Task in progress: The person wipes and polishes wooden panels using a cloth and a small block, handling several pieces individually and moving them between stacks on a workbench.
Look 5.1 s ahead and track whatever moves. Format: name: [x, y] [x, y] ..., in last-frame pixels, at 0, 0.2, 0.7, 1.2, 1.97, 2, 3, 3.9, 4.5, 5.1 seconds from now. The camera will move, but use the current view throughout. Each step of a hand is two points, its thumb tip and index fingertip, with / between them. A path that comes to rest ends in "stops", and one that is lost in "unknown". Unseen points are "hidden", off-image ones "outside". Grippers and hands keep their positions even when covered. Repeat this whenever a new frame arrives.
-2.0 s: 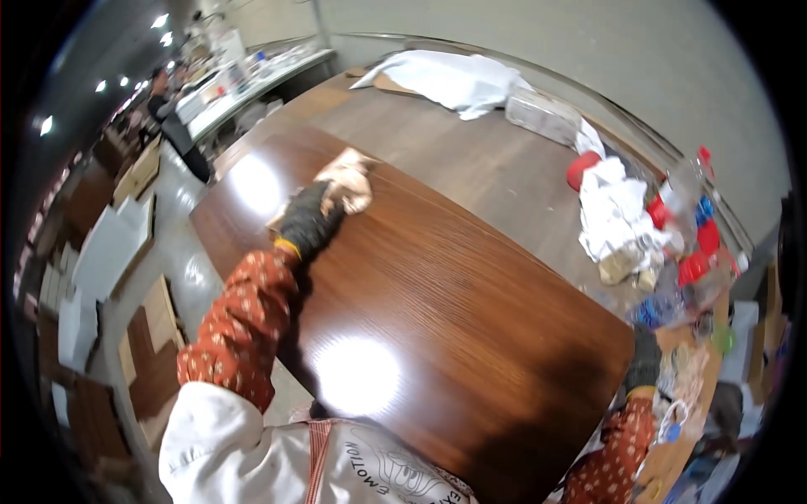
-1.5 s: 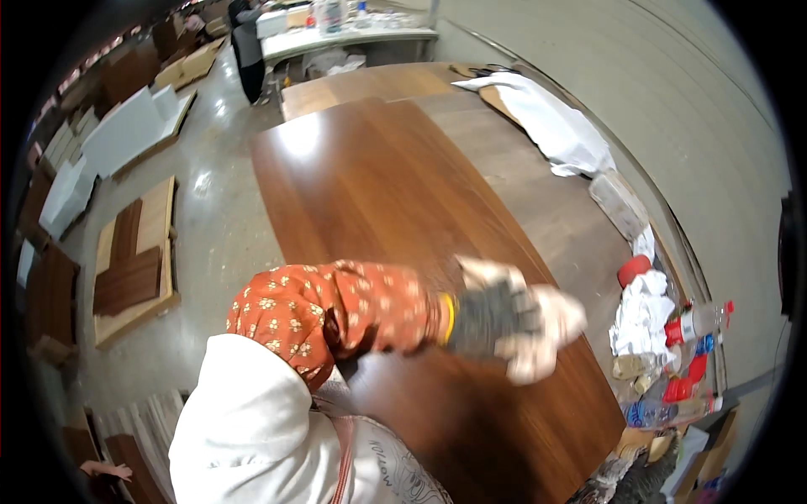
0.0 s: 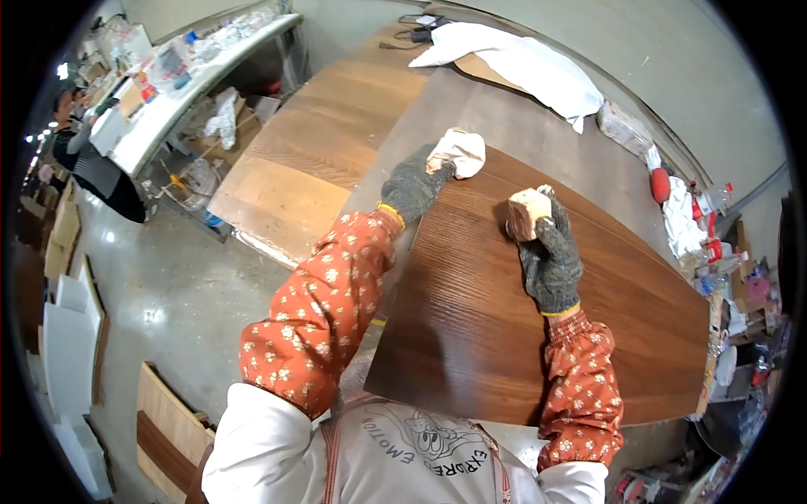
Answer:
stained beige cloth: [459, 152] [433, 231] [280, 312] [301, 318] [359, 227] [386, 228] [457, 213] [394, 155] [490, 272] [503, 349]
small tan block: [528, 213] [508, 184] [437, 307] [438, 231] [407, 395] [398, 382] [444, 353] [605, 417] [660, 403] [697, 387]
glossy brown wooden panel: [561, 290] [561, 290] [561, 290] [561, 290] [561, 290] [561, 290] [586, 304] [558, 297] [601, 295] [590, 294]
left hand: [449, 170]/[437, 149] [408, 248]/[409, 219] [273, 325]/[273, 314] [297, 325]/[303, 312] [343, 259]/[353, 233] [360, 255]/[370, 224] [428, 236]/[445, 199] [376, 181]/[380, 149] [486, 305]/[490, 263] [498, 372]/[503, 344]
right hand: [544, 221]/[535, 192] [502, 188]/[522, 163] [424, 321]/[418, 295] [425, 253]/[430, 221] [373, 411]/[392, 398] [368, 402]/[387, 388] [455, 389]/[459, 373] [602, 435]/[614, 420] [660, 413]/[675, 401] [696, 394]/[709, 388]

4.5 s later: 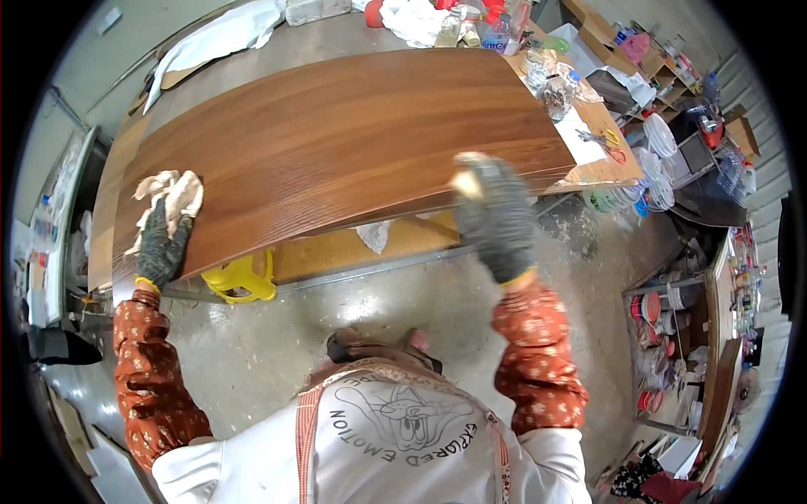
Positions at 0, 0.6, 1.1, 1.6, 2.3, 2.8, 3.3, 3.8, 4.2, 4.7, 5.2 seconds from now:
stained beige cloth: [170, 199] [175, 238] [190, 229] [164, 220] [371, 192] [461, 254] [516, 222] [472, 312] [346, 385] [288, 352] [284, 355]
small tan block: [468, 179] [578, 146] [586, 154] [581, 179] [580, 207] [582, 184] [550, 187] [496, 126] [428, 142] [348, 363] [360, 304]
glossy brown wooden panel: [340, 139] [320, 145] [320, 145] [320, 145] [320, 145] [320, 145] [341, 143] [311, 177] [250, 198] [247, 171] [256, 166]
left hand: [185, 220]/[170, 194] [195, 257]/[175, 234] [215, 250]/[189, 223] [184, 231]/[162, 215] [393, 229]/[367, 196] [436, 245]/[441, 246] [494, 179]/[510, 177] [466, 278]/[450, 275] [341, 352]/[341, 347] [268, 317]/[279, 310] [263, 323]/[264, 313]
right hand: [465, 188]/[468, 159] [578, 152]/[595, 137] [596, 154]/[597, 146] [577, 183]/[593, 166] [572, 211]/[585, 188] [579, 204]/[591, 171] [547, 208]/[539, 167] [505, 141]/[485, 90] [437, 160]/[415, 108] [364, 364]/[331, 355] [373, 306]/[349, 293]

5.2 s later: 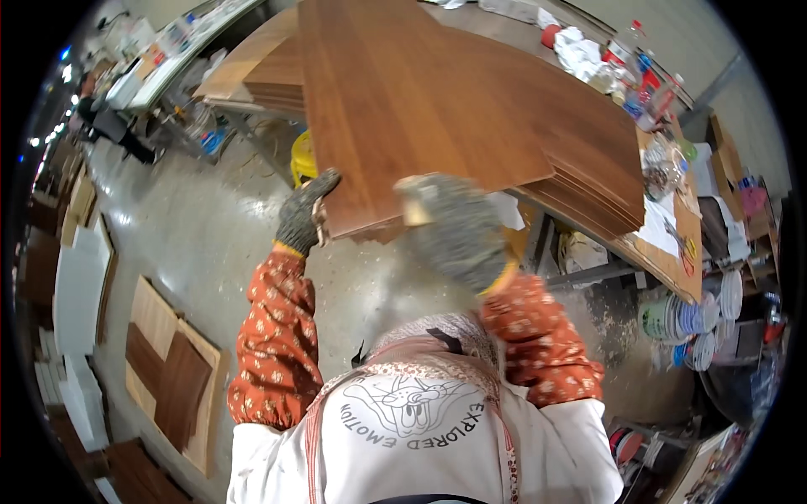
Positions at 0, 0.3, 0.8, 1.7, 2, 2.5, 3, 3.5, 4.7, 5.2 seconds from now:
stained beige cloth: [320, 220] [311, 221] [421, 258] [270, 281] [256, 292] [185, 233] [171, 163] [226, 100] [206, 88] [230, 68]
small tan block: [415, 202] [503, 178] [553, 178] [442, 149] [300, 120] [287, 33] [343, 8] [356, 25] [251, 79] [333, 86]
glossy brown wooden panel: [397, 88] [395, 90] [387, 80] [321, 99] [312, 105] [309, 97] [333, 92] [349, 72] [304, 56] [344, 60]
left hand: [326, 183]/[331, 180] [317, 174]/[327, 176] [384, 252]/[402, 254] [255, 262]/[255, 247] [256, 276]/[254, 257] [190, 216]/[188, 209] [177, 145]/[181, 144] [234, 91]/[241, 82] [192, 87]/[199, 81] [232, 98]/[239, 72]
right hand: [423, 211]/[413, 187] [497, 189]/[505, 155] [550, 192]/[560, 162] [435, 171]/[451, 121] [299, 141]/[306, 97] [284, 39]/[292, 24] [334, 10]/[353, 1] [347, 28]/[365, 22] [247, 89]/[258, 63] [322, 92]/[351, 75]

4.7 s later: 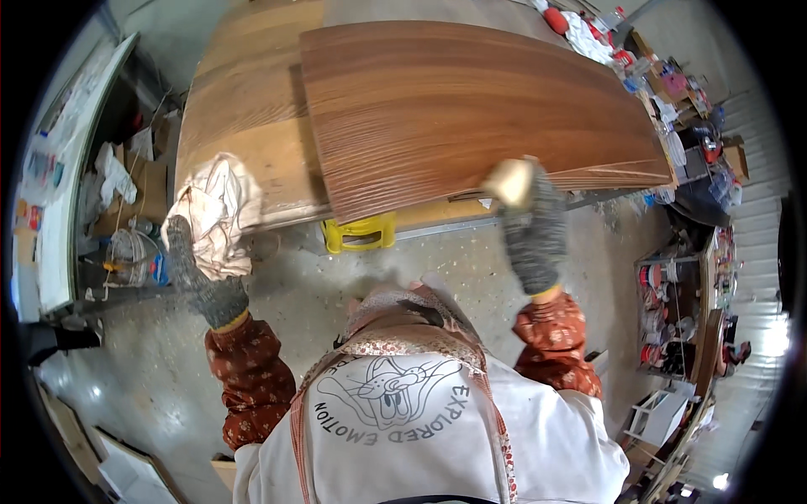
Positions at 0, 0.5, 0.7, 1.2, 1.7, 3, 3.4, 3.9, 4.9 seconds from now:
stained beige cloth: [217, 214] [347, 155] [365, 144] [345, 180] [332, 142] [560, 84] [564, 66] [600, 85] [595, 147]
small tan block: [509, 183] [566, 166] [594, 186] [546, 121] [592, 207] [599, 174] [640, 181] [657, 180] hidden
glossy brown wooden panel: [479, 113] [491, 99] [497, 111] [477, 126] [514, 122] [553, 125] [542, 129] [564, 130] [543, 111]
left hand: [189, 231]/[182, 209] [387, 211]/[393, 161] [411, 183]/[405, 141] [394, 231]/[393, 197] [340, 194]/[373, 160] [557, 120]/[564, 107] [574, 91]/[571, 78] [605, 108]/[603, 97] [593, 154]/[586, 142]
right hand: [502, 200]/[530, 160] [558, 174]/[581, 154] [590, 197]/[602, 180] [536, 139]/[544, 118] [598, 218]/[605, 197] [621, 182]/[621, 169] [638, 188]/[637, 177] [655, 182]/[656, 173] [658, 126]/[657, 114]

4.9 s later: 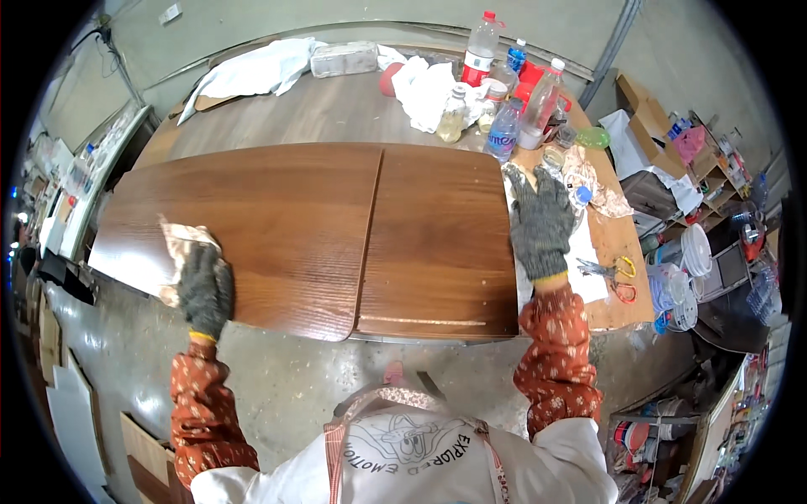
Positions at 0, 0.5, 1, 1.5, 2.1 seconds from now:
stained beige cloth: [187, 258] [314, 264] [303, 283] [270, 288] [285, 244]
left hand: [224, 268]/[214, 252] [370, 300]/[359, 269] [373, 298]/[335, 270] [281, 290]/[286, 273] [224, 309]/[170, 306]
right hand: [528, 200]/[514, 170] [500, 116]/[528, 104] [433, 102]/[442, 81] [422, 89]/[442, 64] [299, 254]/[268, 193]

